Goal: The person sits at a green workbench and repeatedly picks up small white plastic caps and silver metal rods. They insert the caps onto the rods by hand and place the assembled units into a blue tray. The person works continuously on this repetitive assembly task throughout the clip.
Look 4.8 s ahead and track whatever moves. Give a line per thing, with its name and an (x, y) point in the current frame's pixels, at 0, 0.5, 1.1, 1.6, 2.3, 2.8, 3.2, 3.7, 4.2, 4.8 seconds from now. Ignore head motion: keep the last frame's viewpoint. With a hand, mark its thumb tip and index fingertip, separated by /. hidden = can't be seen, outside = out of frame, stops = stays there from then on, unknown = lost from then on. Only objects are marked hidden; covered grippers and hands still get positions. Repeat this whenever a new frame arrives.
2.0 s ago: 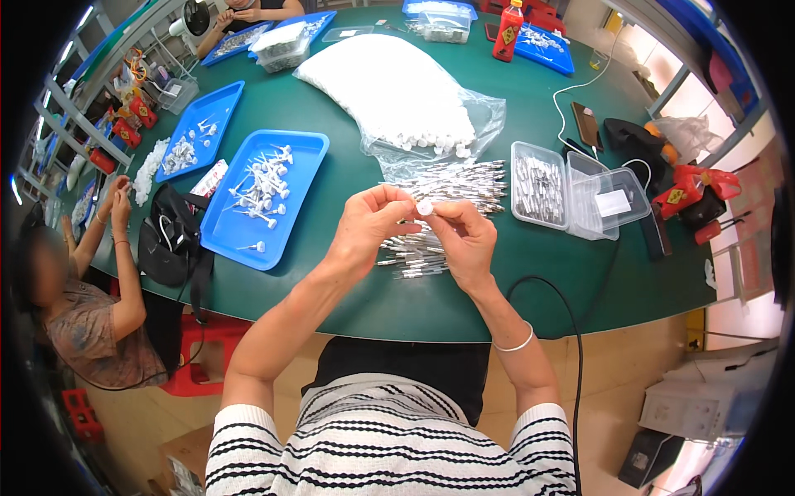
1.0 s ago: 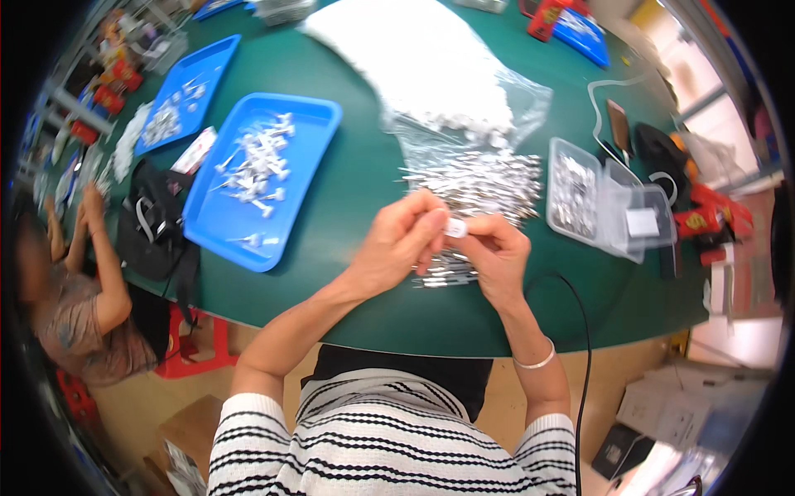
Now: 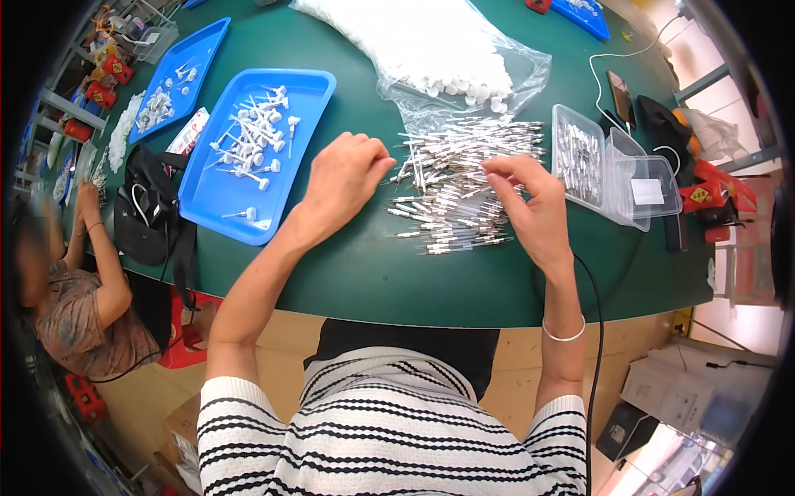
silver metal rod: hidden (399, 148) (502, 146) (488, 155) (635, 148) (555, 147) (481, 142) (510, 132) (480, 158) (504, 208)
small white plastic cap: hidden hidden hidden hidden hidden (460, 120) (419, 156) (404, 161) (372, 177) (378, 214)
left hand: (385, 164)/(378, 163) (388, 164)/(380, 158) (447, 143)/(458, 162) (453, 160)/(455, 170) (460, 97)/(456, 97) (454, 116)/(448, 125) (407, 143)/(423, 150) (395, 148)/(409, 159) (364, 166)/(381, 175) (368, 200)/(379, 209)
right hand: (497, 178)/(494, 165) (466, 188)/(461, 176) (500, 148)/(489, 143) (481, 158)/(475, 156) (646, 156)/(637, 145) (552, 145)/(540, 143) (477, 143)/(471, 140) (490, 133)/(481, 134) (473, 158)/(468, 158) (464, 217)/(474, 208)

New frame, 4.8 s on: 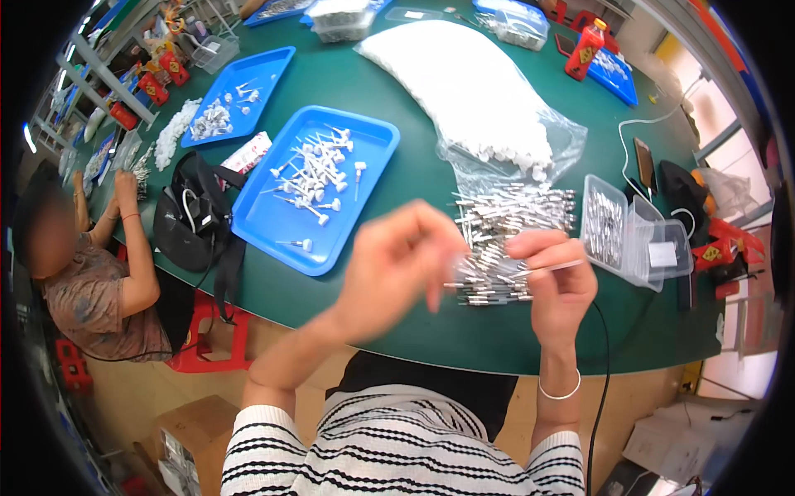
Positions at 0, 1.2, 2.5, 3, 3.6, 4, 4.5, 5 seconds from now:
silver metal rod: (550, 268) (453, 280) (453, 287) (483, 257) (466, 263) (469, 259) (472, 254) (475, 250)
small white plastic cap: (457, 264) hidden hidden (423, 208) (426, 216) (428, 222) (447, 244) (451, 251)
left hand: (451, 252)/(457, 260) (450, 210)/(440, 216) (461, 231)/(449, 238) (418, 187)/(422, 206) (438, 208)/(432, 211) (430, 202)/(425, 203) (448, 225)/(455, 232) (453, 236)/(459, 240)
right hand: (519, 273)/(527, 266) (450, 279)/(456, 276) (440, 302)/(446, 293) (475, 260)/(477, 258) (447, 271)/(455, 266) (432, 287)/(444, 283) (469, 253)/(466, 254) (474, 249)/(468, 247)

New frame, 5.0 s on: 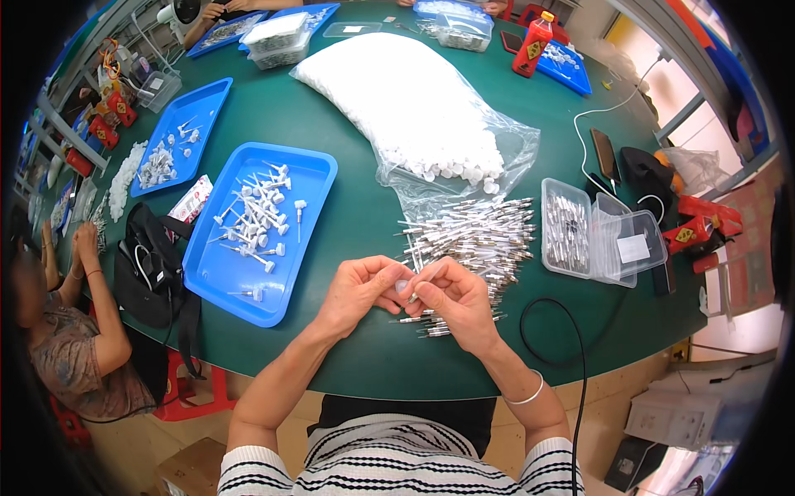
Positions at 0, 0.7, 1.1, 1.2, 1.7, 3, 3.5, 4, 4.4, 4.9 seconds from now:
silver metal rod: (425, 286) (428, 276) (431, 269) (436, 266) (448, 263) (445, 261) (443, 264) (438, 264) stops
small white plastic cap: (401, 286) (396, 275) (396, 265) (395, 263) (396, 264) (409, 270) (409, 271) stops
left hand: (402, 271)/(409, 273) (398, 277)/(403, 264) (397, 274)/(399, 257) (396, 270)/(398, 253) (398, 269)/(401, 254) (403, 267)/(417, 259) (402, 268)/(418, 262) stops
right hand: (423, 286)/(417, 284) (430, 277)/(419, 266) (434, 275)/(423, 263) (437, 270)/(426, 259) (444, 266)/(436, 260) (440, 262)/(438, 259) (436, 266)/(436, 263) (431, 269)/(434, 264) stops

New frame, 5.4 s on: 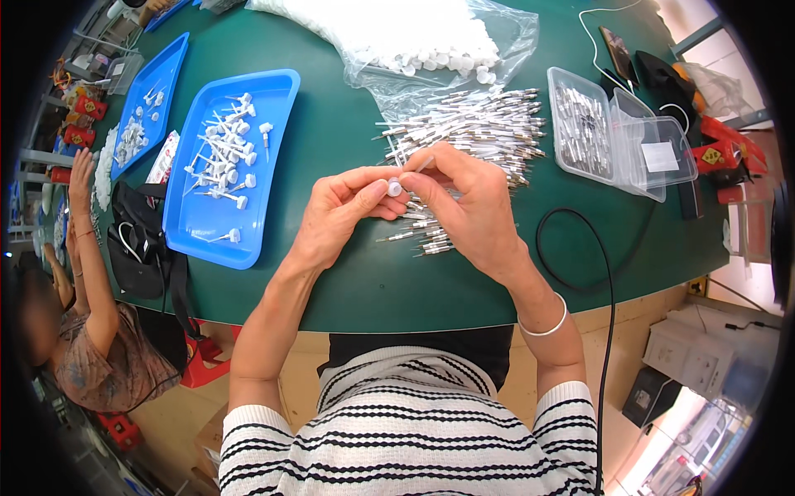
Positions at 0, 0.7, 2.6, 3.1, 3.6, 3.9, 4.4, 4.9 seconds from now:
silver metal rod: (419, 170) (412, 173) (403, 177) (402, 189) hidden hidden hidden hidden
left hand: (383, 181)/(403, 174) (381, 181)/(400, 173) (381, 183)/(382, 157) (381, 194)/(385, 173) (381, 195)/(389, 171) (369, 188)/(384, 179) (372, 185)/(381, 177) (368, 183)/(368, 172)
right hand: (411, 178)/(418, 175) (408, 181)/(415, 177) (408, 185)/(412, 178) (403, 188)/(407, 190) (404, 186)/(396, 191) (401, 193)/(390, 194) (400, 193)/(393, 194) (405, 184)/(407, 175)

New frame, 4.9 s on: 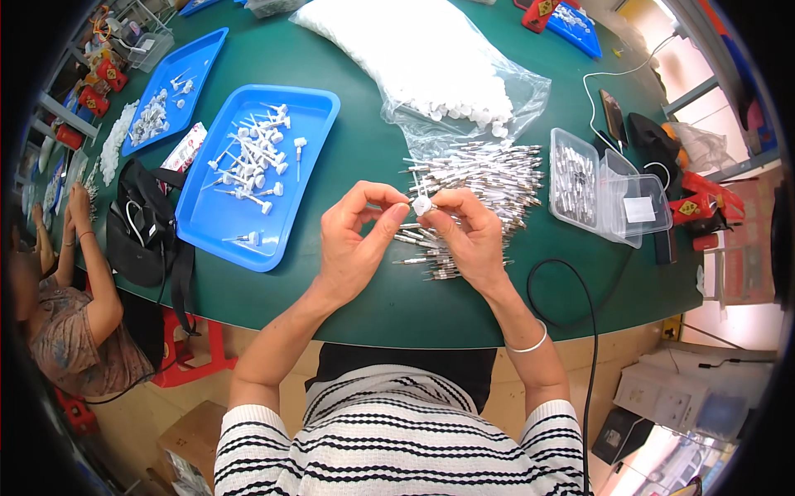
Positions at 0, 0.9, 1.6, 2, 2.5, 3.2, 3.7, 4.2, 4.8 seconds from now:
small white plastic cap: (422, 205) (417, 212) (414, 220) (419, 217) (427, 211) (422, 220) hidden hidden hidden
left hand: (401, 209)/(401, 200) (401, 207)/(404, 212) (399, 209)/(401, 213) (400, 207)/(404, 213) (410, 209)/(413, 215) (402, 218)/(414, 218) (253, 169)/(248, 164) (405, 191)/(417, 187) (371, 211)/(373, 207)
right hand: (428, 215)/(431, 207) (426, 221)/(428, 209) (424, 224)/(425, 215) (429, 223)/(429, 213) (439, 217)/(441, 206) (431, 228)/(433, 215) (531, 230)/(530, 218) (511, 233)/(509, 222) (459, 234)/(454, 220)

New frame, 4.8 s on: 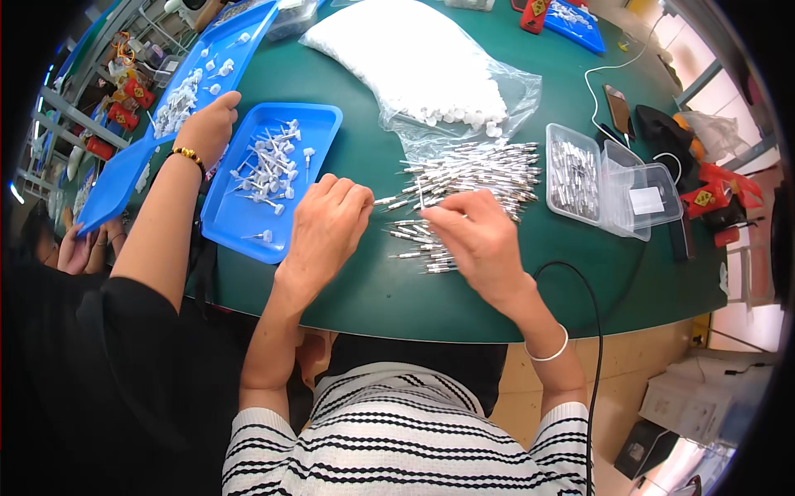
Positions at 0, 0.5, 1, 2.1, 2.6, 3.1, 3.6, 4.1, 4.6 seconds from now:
silver metal rod: (388, 200) (467, 175) (514, 162) (487, 181) (487, 182) (477, 188) (473, 190) (474, 195) (508, 180)
small white plastic cap: hidden hidden hidden (446, 197) (444, 200) (437, 198) (415, 193) hidden hidden
left hand: (366, 208)/(367, 203) (400, 194)/(403, 181) (431, 129)/(432, 128) (433, 194)/(443, 179) (447, 209)/(450, 196) (450, 205)/(447, 190) (426, 191)/(426, 185) (435, 198)/(438, 193) (407, 172)/(415, 158)
right hand: (445, 225)/(436, 211) (459, 193)/(458, 178) (505, 168)/(496, 161) (482, 183)/(472, 179) (486, 185)/(479, 181) (480, 187)/(473, 188) (474, 192)/(470, 186) (465, 200)/(466, 186) (509, 182)/(505, 172)

